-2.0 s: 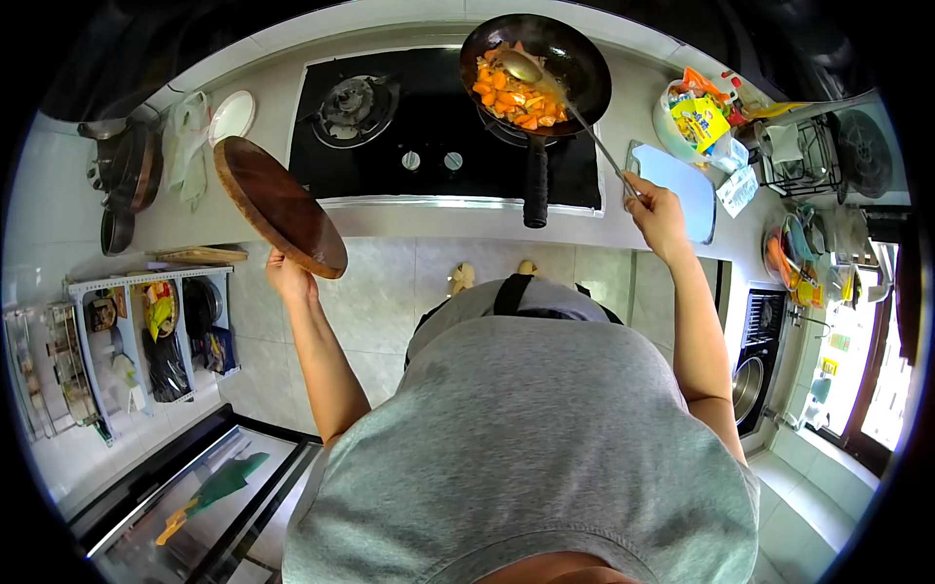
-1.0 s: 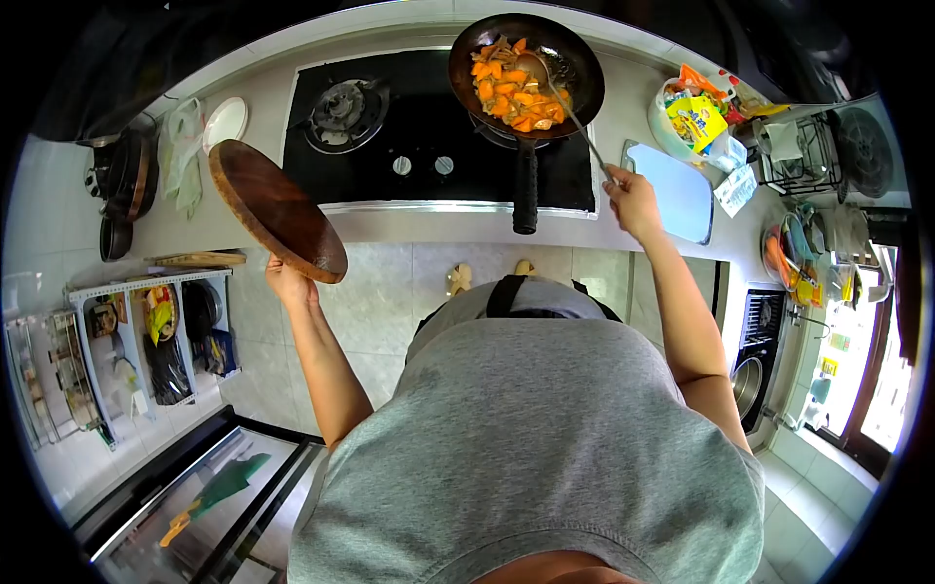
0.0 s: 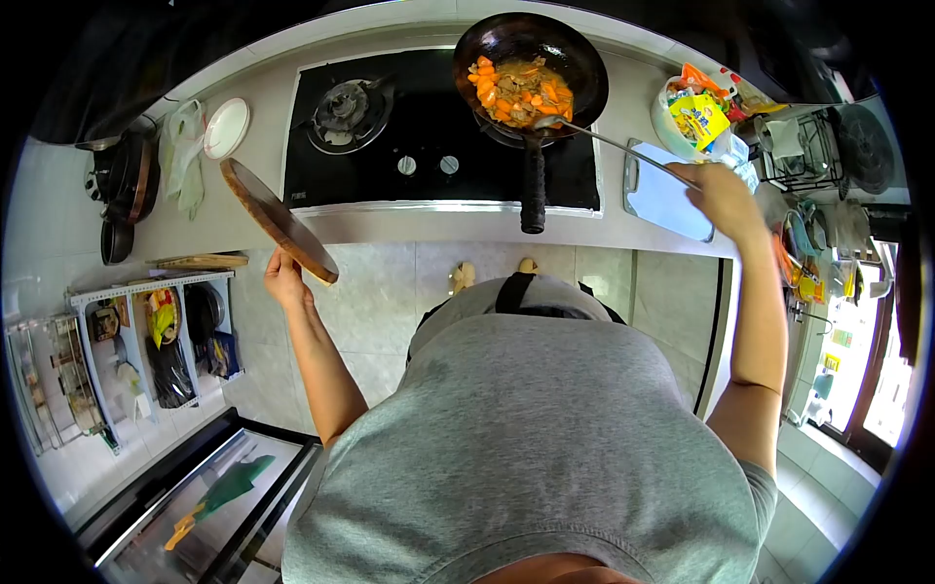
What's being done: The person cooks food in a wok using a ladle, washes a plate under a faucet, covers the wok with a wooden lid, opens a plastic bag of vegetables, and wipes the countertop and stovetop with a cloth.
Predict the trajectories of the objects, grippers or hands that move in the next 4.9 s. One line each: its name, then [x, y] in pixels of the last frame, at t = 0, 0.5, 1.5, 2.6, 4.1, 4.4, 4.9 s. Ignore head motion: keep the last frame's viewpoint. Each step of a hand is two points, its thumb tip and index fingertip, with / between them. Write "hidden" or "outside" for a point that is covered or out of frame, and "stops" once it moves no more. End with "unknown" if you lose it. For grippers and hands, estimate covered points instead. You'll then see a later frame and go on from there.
long metal ladle: [614, 145] [614, 103] [574, 129] [577, 122] [623, 148] [596, 102] [611, 110]
right hand: [694, 192]/[677, 167] [635, 163]/[637, 144] [643, 211]/[635, 181] [626, 191]/[618, 163] [701, 194]/[679, 169] [650, 166]/[640, 139] [634, 181]/[633, 158]

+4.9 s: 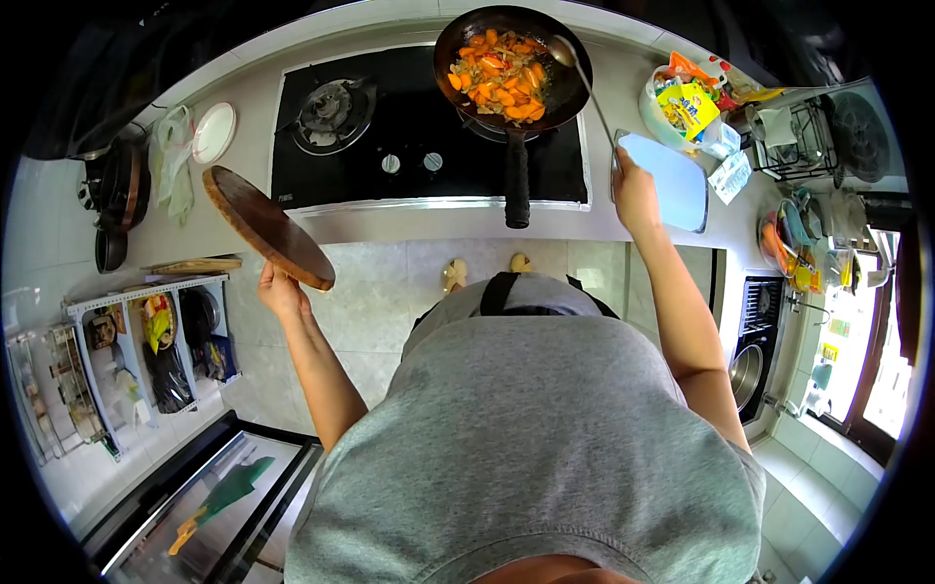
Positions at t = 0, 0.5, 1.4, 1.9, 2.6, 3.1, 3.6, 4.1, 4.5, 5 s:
long metal ladle: [593, 101] [544, 112] [586, 108] [556, 90] [605, 139] [605, 86] [583, 96] [551, 120] [537, 136] [597, 90]
right hand: [619, 172]/[617, 148] [596, 187]/[588, 158] [614, 181]/[613, 156] [592, 147]/[582, 127] [688, 186]/[660, 158] [635, 148]/[630, 123] [600, 154]/[603, 132] [616, 197]/[603, 162] [603, 209]/[587, 176] [630, 167]/[627, 134]

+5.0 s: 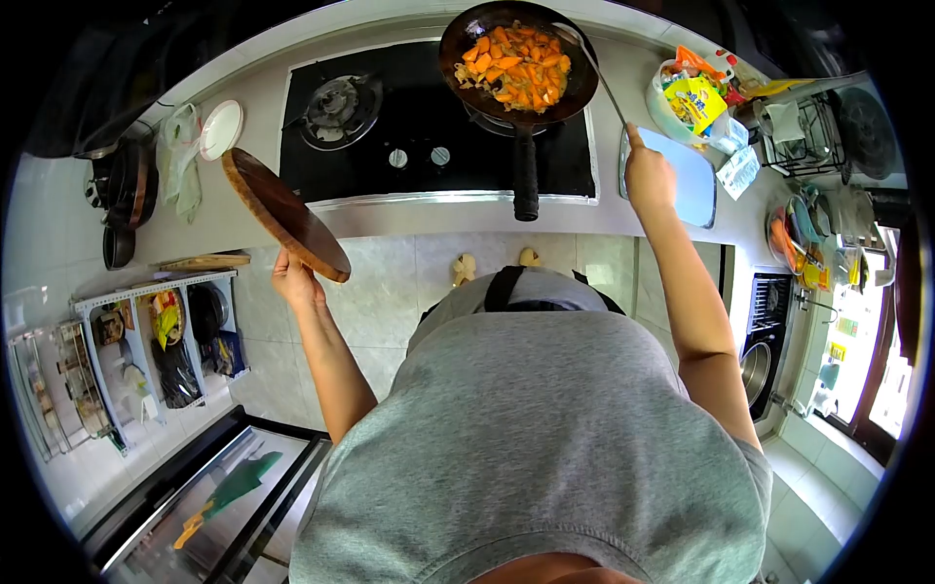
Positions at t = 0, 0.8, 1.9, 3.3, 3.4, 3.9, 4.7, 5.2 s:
long metal ladle: [603, 83] [576, 88] [585, 108] [543, 125] [555, 116] [559, 123] [579, 94] [568, 86]
right hand: [637, 161]/[633, 128] [648, 129]/[624, 100] [622, 177]/[620, 153] [599, 188]/[585, 161] [607, 180]/[595, 151] [612, 191]/[600, 159] [622, 150]/[611, 121] [624, 150]/[608, 118]

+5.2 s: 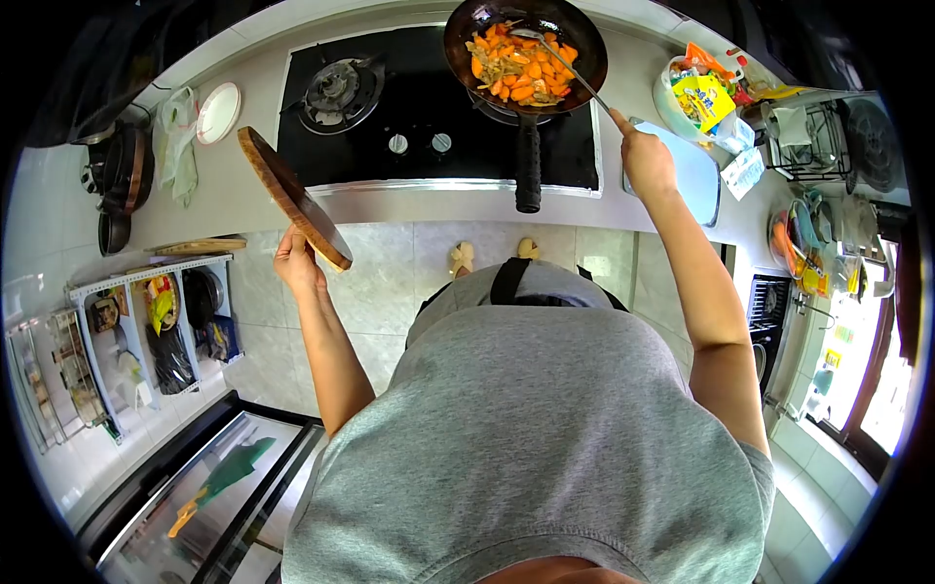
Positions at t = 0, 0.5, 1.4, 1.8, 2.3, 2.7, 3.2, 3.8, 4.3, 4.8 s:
long metal ladle: [577, 76] [583, 86] [584, 89] [598, 86] [589, 90] [581, 98] [576, 116] [565, 109] stops
right hand: [631, 145]/[617, 111] [638, 156]/[625, 123] [639, 153]/[621, 121] [668, 153]/[643, 119] [660, 158]/[629, 119] [649, 162]/[620, 127] [639, 179]/[629, 157] [633, 178]/[618, 151] [630, 178]/[610, 145] [624, 183]/[605, 150]

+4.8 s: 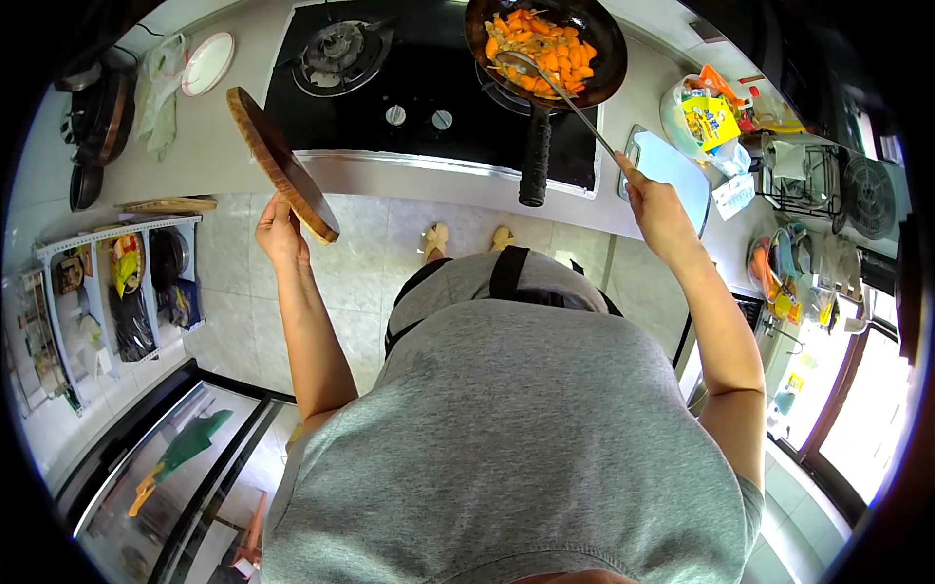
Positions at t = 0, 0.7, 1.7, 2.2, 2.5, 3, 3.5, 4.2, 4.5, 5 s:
round wooden lid: [283, 165] [277, 172] [249, 169] [253, 142] [252, 138] [260, 127] stops
long metal ladle: [576, 108] [618, 132] [590, 98] [573, 98] [567, 101] stops
white bowl with red rim: [207, 63] [207, 63] [207, 63] [207, 63] [207, 63] [207, 63] [200, 72] [548, 302] [648, 388] [731, 398]
left hand: [285, 195]/[285, 186] [278, 202]/[280, 194] [239, 185]/[236, 195] [249, 154]/[246, 163] [240, 146]/[237, 158] [210, 88]/[218, 89] [196, 98]/[203, 96] [469, 290]/[479, 281] [620, 369]/[616, 368] [727, 374]/[724, 377]
right hand: [635, 191]/[621, 156] [679, 204]/[670, 175] [613, 163]/[599, 150] [580, 162]/[578, 148] [580, 163]/[578, 148] [624, 302]/[651, 296] [518, 394]/[547, 385] [564, 436]/[581, 428] [599, 454]/[609, 447] [673, 465]/[676, 460]

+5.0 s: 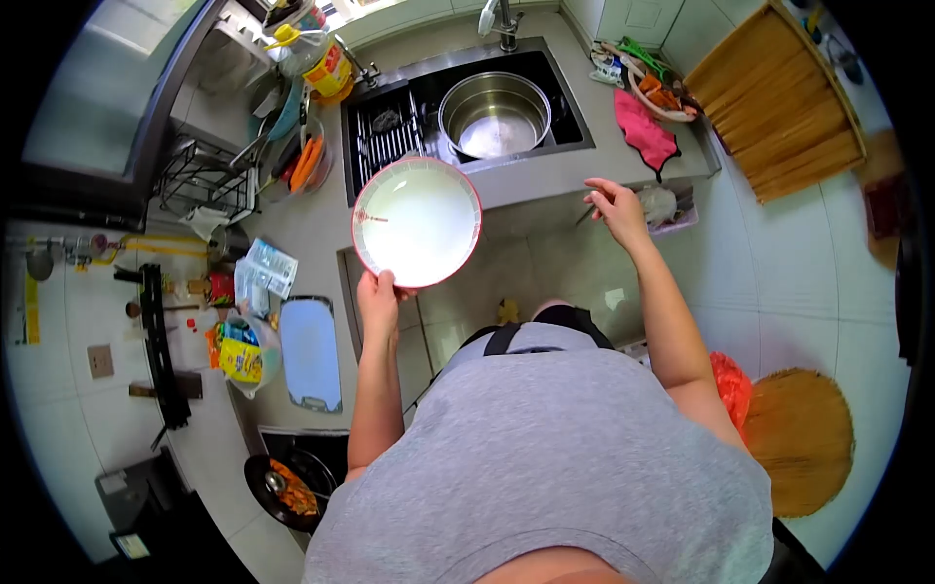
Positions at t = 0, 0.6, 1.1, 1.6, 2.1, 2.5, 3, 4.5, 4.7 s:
white bowl with red rim: [416, 222] [474, 70] [485, 56] [489, 60] [489, 64] [489, 66] [484, 68] [318, 545] [304, 552]
left hand: [387, 270]/[396, 266] [452, 105]/[458, 103] [471, 89]/[473, 90] [475, 95]/[477, 94] [477, 100]/[479, 99] [479, 101]/[481, 101] [477, 105]/[479, 104] [350, 561]/[350, 553] [338, 568]/[338, 561]
right hand: [593, 194]/[585, 184] [526, 16]/[529, 12] [521, 16]/[513, 19] [520, 16]/[513, 19] [524, 13]/[519, 11] [524, 14]/[517, 10] [524, 9]/[517, 8] [335, 459]/[329, 461] [318, 499]/[321, 489]

